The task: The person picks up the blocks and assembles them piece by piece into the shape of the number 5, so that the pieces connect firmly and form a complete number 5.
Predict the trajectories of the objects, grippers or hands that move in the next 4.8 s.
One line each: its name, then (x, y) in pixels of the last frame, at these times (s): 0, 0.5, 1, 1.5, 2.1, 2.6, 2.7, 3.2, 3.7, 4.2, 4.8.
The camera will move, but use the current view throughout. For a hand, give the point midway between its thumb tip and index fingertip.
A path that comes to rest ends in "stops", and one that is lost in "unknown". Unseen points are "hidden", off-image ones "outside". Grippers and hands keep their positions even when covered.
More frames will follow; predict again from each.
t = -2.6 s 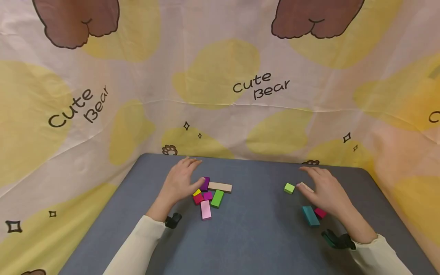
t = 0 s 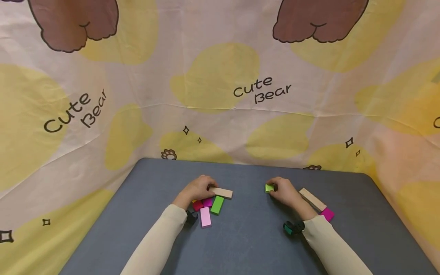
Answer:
long plain wooden block: (221, 192) (223, 188) (239, 183) (250, 185) (254, 187) stops
left hand: (214, 192) (217, 188) (232, 184) (244, 186) (248, 187) (248, 186) (248, 186) (250, 184) (246, 183) (233, 196) (221, 204)

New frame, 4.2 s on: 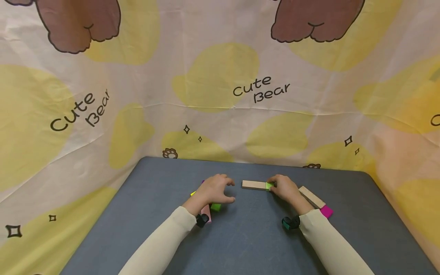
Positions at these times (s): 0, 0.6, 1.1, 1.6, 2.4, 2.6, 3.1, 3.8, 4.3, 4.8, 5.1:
green rectangular block: (217, 205) (218, 201) (218, 201) (218, 201) (230, 190) (233, 188) (237, 187) stops
left hand: (232, 193) (221, 202) (219, 204) (219, 203) (231, 191) (234, 190) (237, 188) (239, 187) (236, 183) (221, 181) (215, 183)

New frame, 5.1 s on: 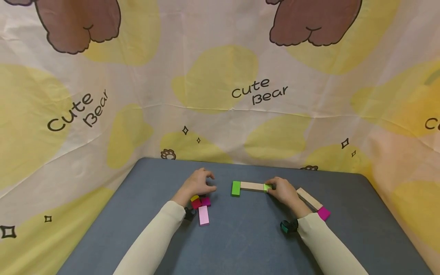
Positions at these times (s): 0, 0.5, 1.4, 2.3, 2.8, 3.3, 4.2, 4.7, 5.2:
dark purple rectangular block: (204, 187) (205, 187) (207, 183) (229, 198) (233, 202) (231, 205) (233, 204) stops
left hand: (213, 185) (208, 188) (209, 184) (231, 201) (236, 206) (231, 204) stops

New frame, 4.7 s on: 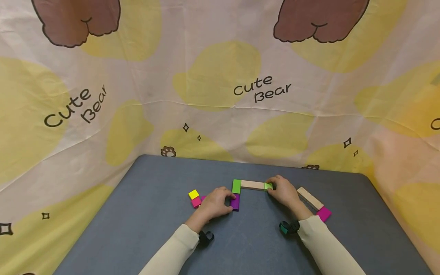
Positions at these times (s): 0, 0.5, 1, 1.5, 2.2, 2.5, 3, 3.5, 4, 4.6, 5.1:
long plain wooden block: (310, 199) (310, 199) (310, 199) (310, 199) (309, 198) (309, 198) (301, 195) (285, 198) (266, 206) (252, 212) (250, 213)
right hand: (265, 187) (264, 186) (275, 183) (298, 189) (305, 198) (305, 198) (298, 194) (282, 198) (263, 207) (249, 214) (248, 214)

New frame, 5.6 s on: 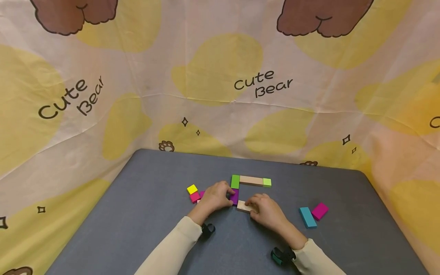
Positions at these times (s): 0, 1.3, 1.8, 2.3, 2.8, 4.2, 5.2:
teal blue rectangular block: (308, 217) (308, 217) (308, 217) (308, 217) (308, 217) (282, 218) (269, 221)
right hand: (247, 209) (263, 206) (282, 210) (297, 217) (303, 218) (278, 217) (264, 222)

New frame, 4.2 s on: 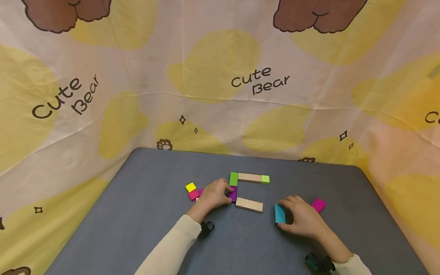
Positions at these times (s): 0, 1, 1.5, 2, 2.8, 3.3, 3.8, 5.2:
teal blue rectangular block: (280, 215) (267, 218) stops
magenta rectangular block: (318, 206) (318, 206) (318, 206) (318, 206) (318, 206) (316, 206) (316, 206) (284, 219)
right hand: (276, 214) (262, 219) (262, 216) (276, 207) (306, 204) (313, 207) (313, 208) (280, 220)

